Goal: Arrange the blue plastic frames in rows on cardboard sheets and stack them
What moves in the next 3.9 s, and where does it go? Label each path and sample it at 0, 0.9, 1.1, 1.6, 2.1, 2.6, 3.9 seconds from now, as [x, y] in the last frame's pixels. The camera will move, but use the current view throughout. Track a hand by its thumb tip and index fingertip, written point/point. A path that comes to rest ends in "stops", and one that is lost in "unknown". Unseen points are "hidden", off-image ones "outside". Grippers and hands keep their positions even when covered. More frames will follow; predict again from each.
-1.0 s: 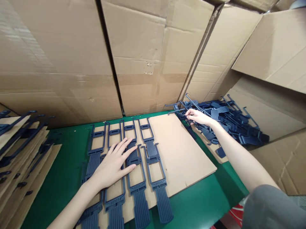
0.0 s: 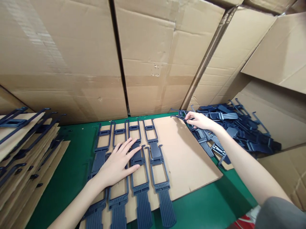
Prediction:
blue plastic frame: [193, 122] [179, 131] [174, 137] [184, 126] [189, 120] [182, 138] [166, 138]
right hand: [187, 122]/[186, 120] [176, 131]/[176, 129] [169, 136]/[168, 130] [178, 120]/[180, 112] [198, 115]/[200, 112] [194, 139]/[194, 135] [167, 141]/[168, 140]

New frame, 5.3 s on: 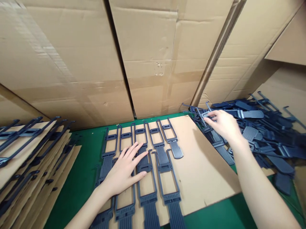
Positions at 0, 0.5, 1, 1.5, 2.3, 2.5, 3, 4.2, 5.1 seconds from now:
blue plastic frame: [214, 122] [217, 122] [230, 116] [204, 144] [200, 169] [196, 177] [194, 174] [194, 174] [194, 177]
right hand: [204, 119]/[207, 118] [219, 118]/[220, 119] [233, 106]/[234, 104] [195, 133]/[193, 132] [192, 161]/[189, 156] [188, 167]/[188, 160] [190, 167]/[190, 159] [183, 160]/[182, 154] [186, 163]/[188, 156]

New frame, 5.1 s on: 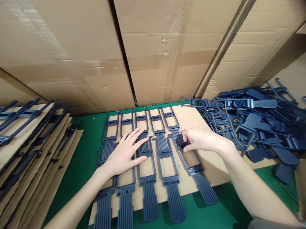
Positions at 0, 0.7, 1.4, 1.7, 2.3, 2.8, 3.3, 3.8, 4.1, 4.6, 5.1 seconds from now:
blue plastic frame: hidden hidden hidden hidden hidden hidden hidden [200, 110] [202, 109] [196, 94] [194, 124]
right hand: [186, 150]/[188, 143] [180, 150]/[175, 142] [170, 144]/[169, 126] unknown

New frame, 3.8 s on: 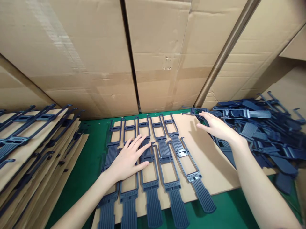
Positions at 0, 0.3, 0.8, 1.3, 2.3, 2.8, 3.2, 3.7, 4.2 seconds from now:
blue plastic frame: [201, 118] [202, 117] [197, 103] [195, 132] [188, 129] stops
blue plastic frame: hidden hidden hidden hidden hidden [225, 141] [233, 137] [217, 147] [213, 162]
left hand: [149, 162]/[152, 145] [148, 162]/[151, 146] [148, 162]/[151, 146] [148, 162]/[151, 145] [148, 162]/[151, 145] [147, 160]/[151, 142] [158, 146]/[164, 134] [188, 158]/[191, 146] [185, 155]/[191, 141]
right hand: [198, 124]/[199, 114] [201, 117]/[200, 116] [200, 104]/[199, 103] [192, 125]/[195, 127] [194, 120]/[197, 124] [228, 139]/[232, 140] [235, 132]/[235, 132] [221, 139]/[217, 138] [215, 156]/[212, 152]

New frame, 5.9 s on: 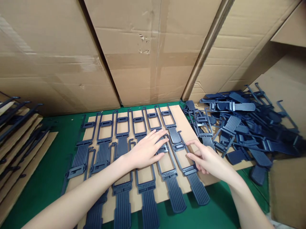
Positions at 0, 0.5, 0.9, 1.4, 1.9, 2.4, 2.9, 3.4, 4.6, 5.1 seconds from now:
right hand: [188, 154]/[186, 149] [186, 145]/[182, 139] [174, 153]/[170, 138] [174, 153]/[170, 141] [174, 152]/[169, 140] [173, 135]/[171, 126] stops

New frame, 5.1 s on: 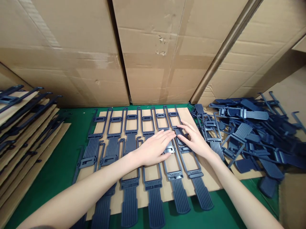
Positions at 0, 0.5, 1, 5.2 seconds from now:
blue plastic frame: [192, 166] [192, 166] [190, 166] [189, 157]

